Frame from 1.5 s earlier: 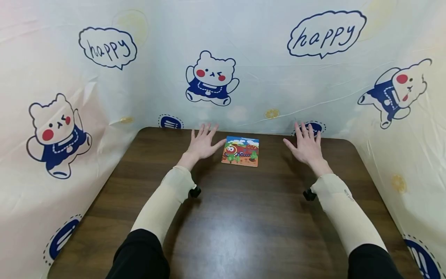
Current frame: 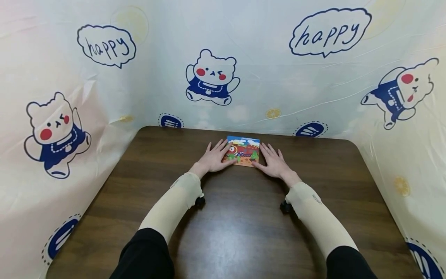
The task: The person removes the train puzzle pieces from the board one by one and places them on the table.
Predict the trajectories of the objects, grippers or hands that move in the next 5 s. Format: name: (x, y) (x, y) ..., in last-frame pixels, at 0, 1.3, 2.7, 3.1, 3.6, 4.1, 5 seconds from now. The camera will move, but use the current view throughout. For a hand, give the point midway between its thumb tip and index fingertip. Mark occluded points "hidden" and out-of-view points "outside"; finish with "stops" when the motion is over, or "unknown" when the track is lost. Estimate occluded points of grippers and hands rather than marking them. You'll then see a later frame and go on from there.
colorful train puzzle board: (242, 151) (234, 157) hidden (229, 165) (228, 166) stops
left hand: (227, 151) (219, 159) unknown
right hand: (250, 153) (241, 160) unknown

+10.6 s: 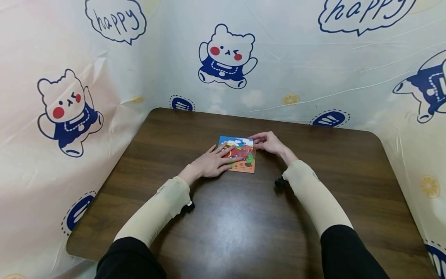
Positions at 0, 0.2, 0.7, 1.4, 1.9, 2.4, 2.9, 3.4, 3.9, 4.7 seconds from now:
red and white puzzle piece: (248, 146) (248, 145) (248, 144) (247, 144) (247, 144) (249, 143) (253, 144) (269, 147) (285, 150) (299, 147)
right hand: (245, 141) (245, 141) (244, 141) (245, 140) (242, 140) (247, 139) (251, 139) (267, 142) (282, 144) (298, 143)

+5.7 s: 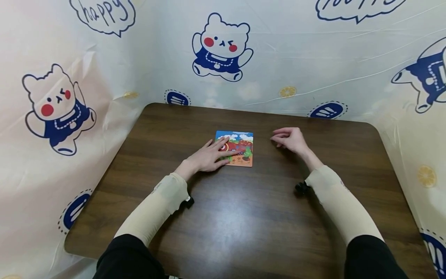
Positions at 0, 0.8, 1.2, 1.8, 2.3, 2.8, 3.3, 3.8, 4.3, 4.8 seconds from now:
right hand: (267, 135) (240, 135) (238, 135) (234, 141) (235, 139) (236, 136) stops

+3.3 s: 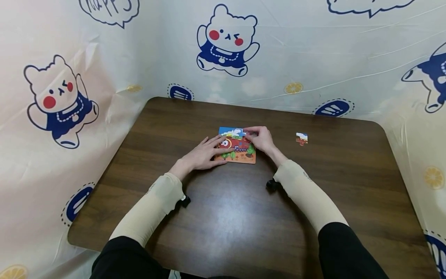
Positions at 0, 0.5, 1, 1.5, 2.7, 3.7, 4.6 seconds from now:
blue sky puzzle piece with yellow-green tabs: (237, 133) (237, 133) (237, 132) (238, 133) (257, 136) (282, 137) (280, 136)
right hand: (239, 132) (239, 131) (239, 130) (239, 130) (259, 132) (284, 133) (283, 135)

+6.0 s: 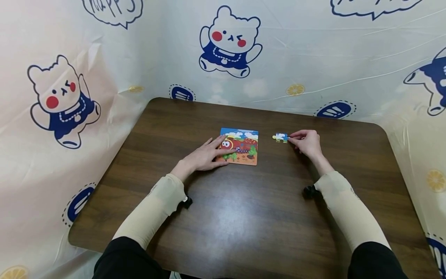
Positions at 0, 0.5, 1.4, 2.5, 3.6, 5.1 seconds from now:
right hand: (283, 137) (264, 134) (232, 134) (231, 132) stops

